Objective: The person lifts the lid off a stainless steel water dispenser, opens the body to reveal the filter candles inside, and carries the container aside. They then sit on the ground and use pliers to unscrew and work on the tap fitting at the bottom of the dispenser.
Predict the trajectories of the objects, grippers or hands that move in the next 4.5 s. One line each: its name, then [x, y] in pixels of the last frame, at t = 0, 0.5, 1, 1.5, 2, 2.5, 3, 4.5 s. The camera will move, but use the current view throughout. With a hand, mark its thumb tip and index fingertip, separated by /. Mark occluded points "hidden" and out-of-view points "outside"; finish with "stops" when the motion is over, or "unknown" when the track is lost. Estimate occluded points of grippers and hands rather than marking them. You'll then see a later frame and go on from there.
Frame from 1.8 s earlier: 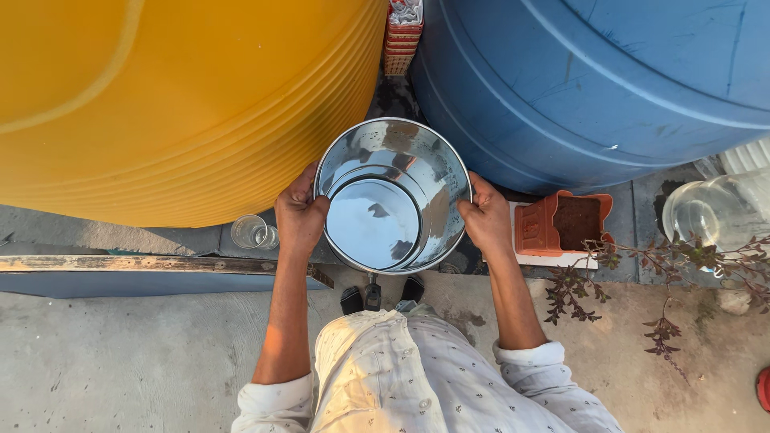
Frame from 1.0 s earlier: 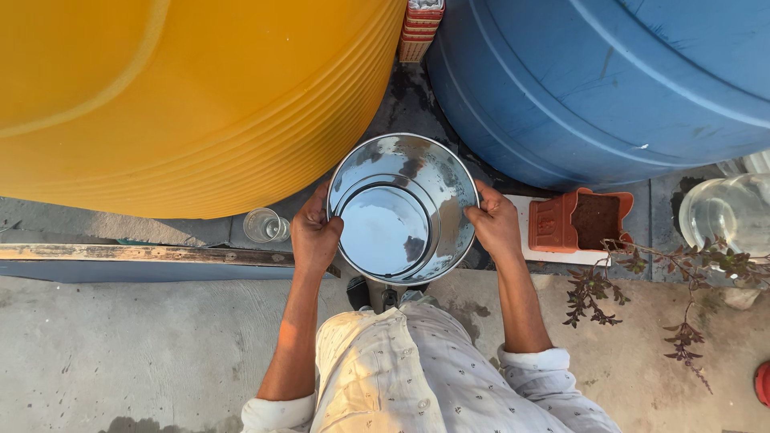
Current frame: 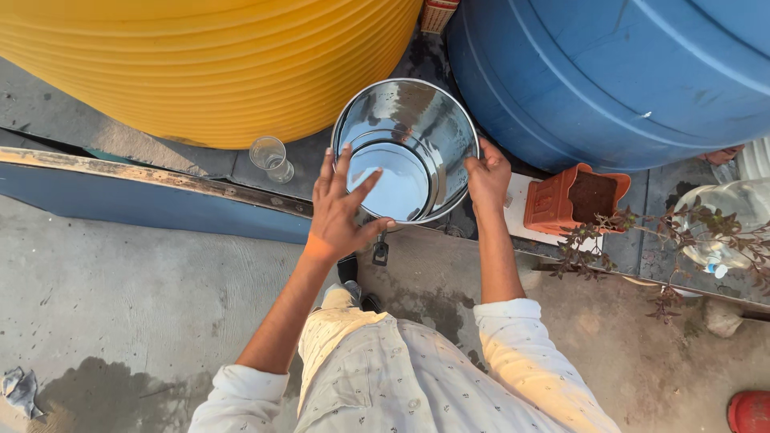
stainless steel dispenser container with tap: [403, 154] [405, 154] [404, 156] [406, 155] [407, 141] [412, 136] [420, 133] [421, 140]
left hand: [394, 222]/[378, 171] [405, 231]/[396, 205] [392, 231]/[401, 191] [388, 228]/[387, 222] [384, 203]/[378, 196] [389, 192]/[383, 187] [405, 189]/[397, 181] [433, 214]/[427, 205]
right hand: [469, 162]/[469, 136] [459, 198]/[457, 198] [393, 224]/[387, 224] [390, 230]/[390, 234] [393, 217]/[387, 226] [386, 222]/[382, 225] [383, 227]/[375, 227] [333, 236]/[331, 234]

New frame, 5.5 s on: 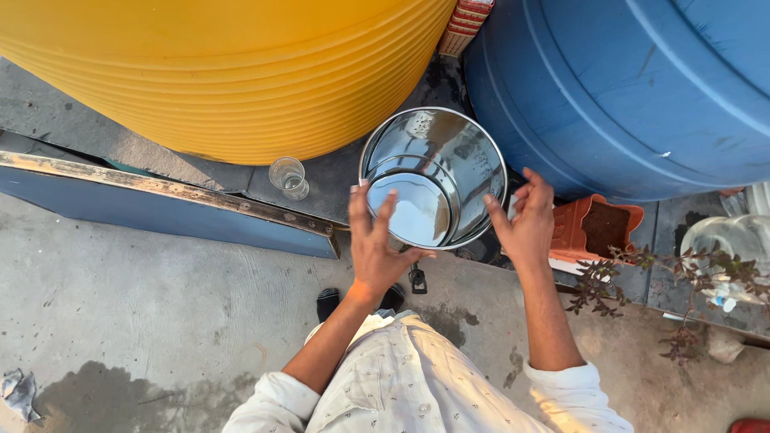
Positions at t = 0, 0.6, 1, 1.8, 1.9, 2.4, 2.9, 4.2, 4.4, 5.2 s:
stainless steel dispenser container with tap: [432, 179] [428, 178] [425, 182] [513, 132] [513, 129] [490, 109] [476, 107] stops
black plastic ring: [396, 219] [396, 219] [396, 219] [396, 219] [396, 219] [396, 219] [396, 219] [420, 273] [442, 278] [472, 240]
left hand: [433, 254]/[393, 193] [388, 201]/[357, 175] [363, 183]/[366, 147] [450, 106]/[465, 67] [451, 102]/[465, 62] [434, 77]/[446, 45] [427, 74]/[433, 44] [430, 74]/[431, 45] [426, 76]/[428, 45] [429, 91]/[420, 80]
right hand: [480, 200]/[509, 176] [490, 181]/[498, 171] [492, 182]/[494, 187] [584, 152]/[589, 152] [579, 153]/[585, 153] [549, 128]/[556, 132] [539, 117]/[544, 119] [454, 285]/[449, 285] [486, 286]/[474, 284] [554, 263]/[524, 253]

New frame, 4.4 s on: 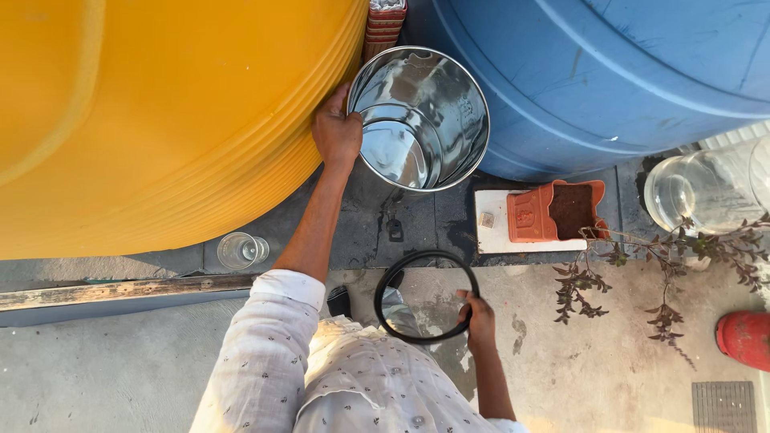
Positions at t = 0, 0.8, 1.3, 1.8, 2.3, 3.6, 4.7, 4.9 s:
stainless steel dispenser container with tap: [416, 123] [417, 119] [413, 105] [413, 105] [413, 105] hidden hidden hidden
black plastic ring: [426, 297] [444, 283] [387, 320] [366, 401] outside outside outside outside
left hand: [352, 114]/[345, 80] [359, 134]/[348, 119] [285, 296]/[306, 264] [279, 412]/[301, 381] outside outside outside outside
right hand: [470, 295]/[458, 294] [529, 284]/[497, 277] [473, 260]/[438, 253] [423, 303]/[391, 304] outside outside outside outside

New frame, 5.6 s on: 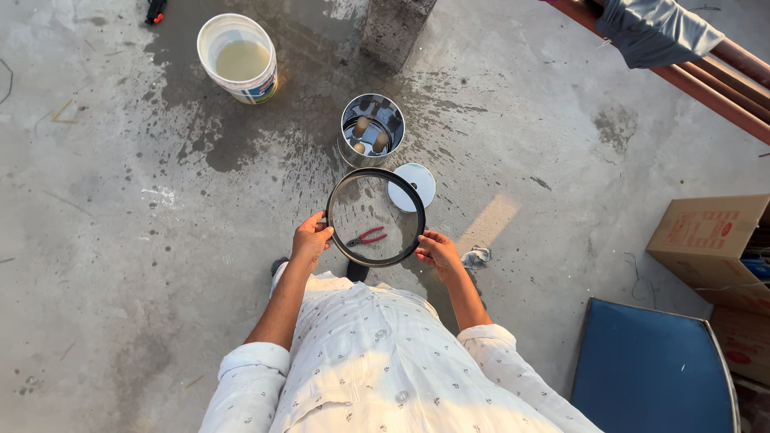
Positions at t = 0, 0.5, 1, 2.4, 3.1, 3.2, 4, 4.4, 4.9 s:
black plastic ring: [375, 218] [348, 214] [365, 192] [367, 212] stops
left hand: [337, 221]/[332, 203] [315, 201]/[321, 186] [338, 183]/[323, 154] [340, 173]/[348, 172] [343, 203]/[359, 192] [343, 209]/[361, 215] [316, 280]/[323, 279] [303, 344]/[330, 313] [275, 391]/[315, 355]
right hand: [413, 228]/[412, 226] [375, 237]/[377, 237] [397, 224]/[407, 231] [381, 183]/[376, 168] [319, 218]/[317, 216] [305, 232]/[303, 228] [306, 302]/[313, 294] [311, 377]/[320, 369] outside

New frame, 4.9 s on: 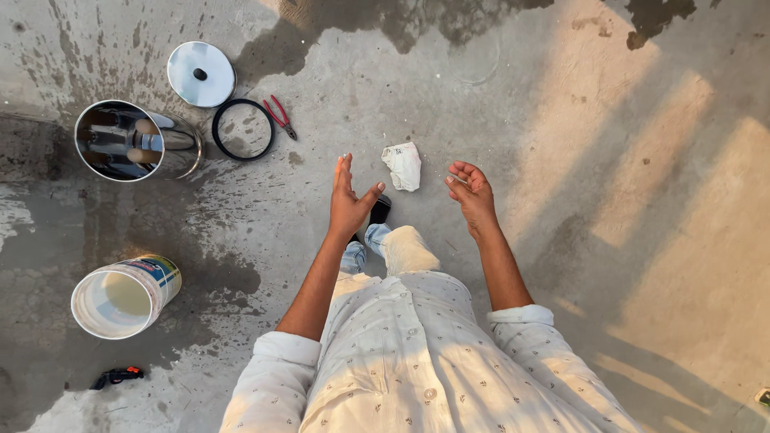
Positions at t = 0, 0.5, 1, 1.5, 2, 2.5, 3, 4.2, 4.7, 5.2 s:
white cloth with black print: [403, 166] [403, 166] [406, 166] [369, 183] [319, 178] [306, 80] outside outside stops
left hand: [384, 183]/[348, 150] [399, 170]/[382, 172] [384, 158]/[376, 166] [362, 153]/[357, 154] [290, 174]/[288, 173] [235, 66]/[225, 67] [125, 9]/[120, 22] outside outside outside
right hand: [446, 176]/[452, 161] [423, 178]/[441, 177] [400, 154]/[426, 161] [372, 176]/[369, 163] [317, 185]/[310, 156] [275, 52]/[263, 65] outside outside outside [17, 174]/outside

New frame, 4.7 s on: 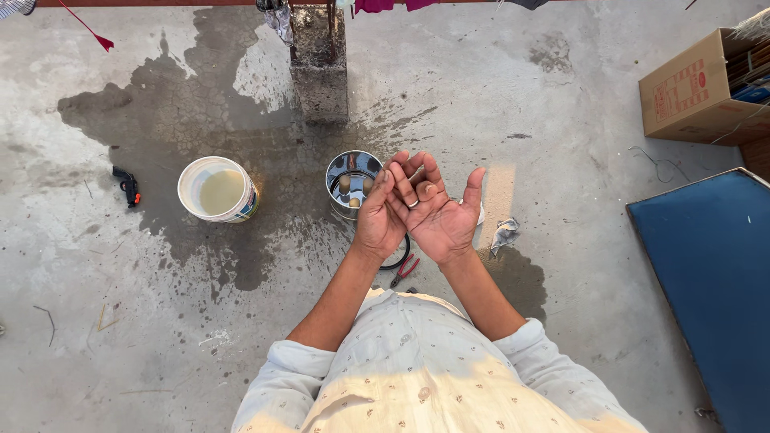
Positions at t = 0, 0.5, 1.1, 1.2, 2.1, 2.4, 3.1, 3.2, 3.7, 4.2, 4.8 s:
left hand: [383, 170]/[406, 161] [350, 164]/[368, 178] [352, 194]/[380, 179] [365, 200]/[390, 187] [426, 322]/[430, 336] [394, 317]/[398, 329] [340, 326]/[354, 324] [343, 312]/[355, 309] [316, 238]/[291, 225] [316, 250]/[296, 234] [274, 209]/[256, 190]
right hand: [483, 170]/[429, 160] [343, 262]/[345, 204] [393, 202]/[389, 179] [401, 208]/[397, 185] [433, 302]/[437, 307] [405, 303]/[413, 305] [352, 307]/[356, 309] [349, 305]/[352, 305] [324, 212]/[331, 191] [360, 223]/[371, 222] [376, 213]/[378, 210]

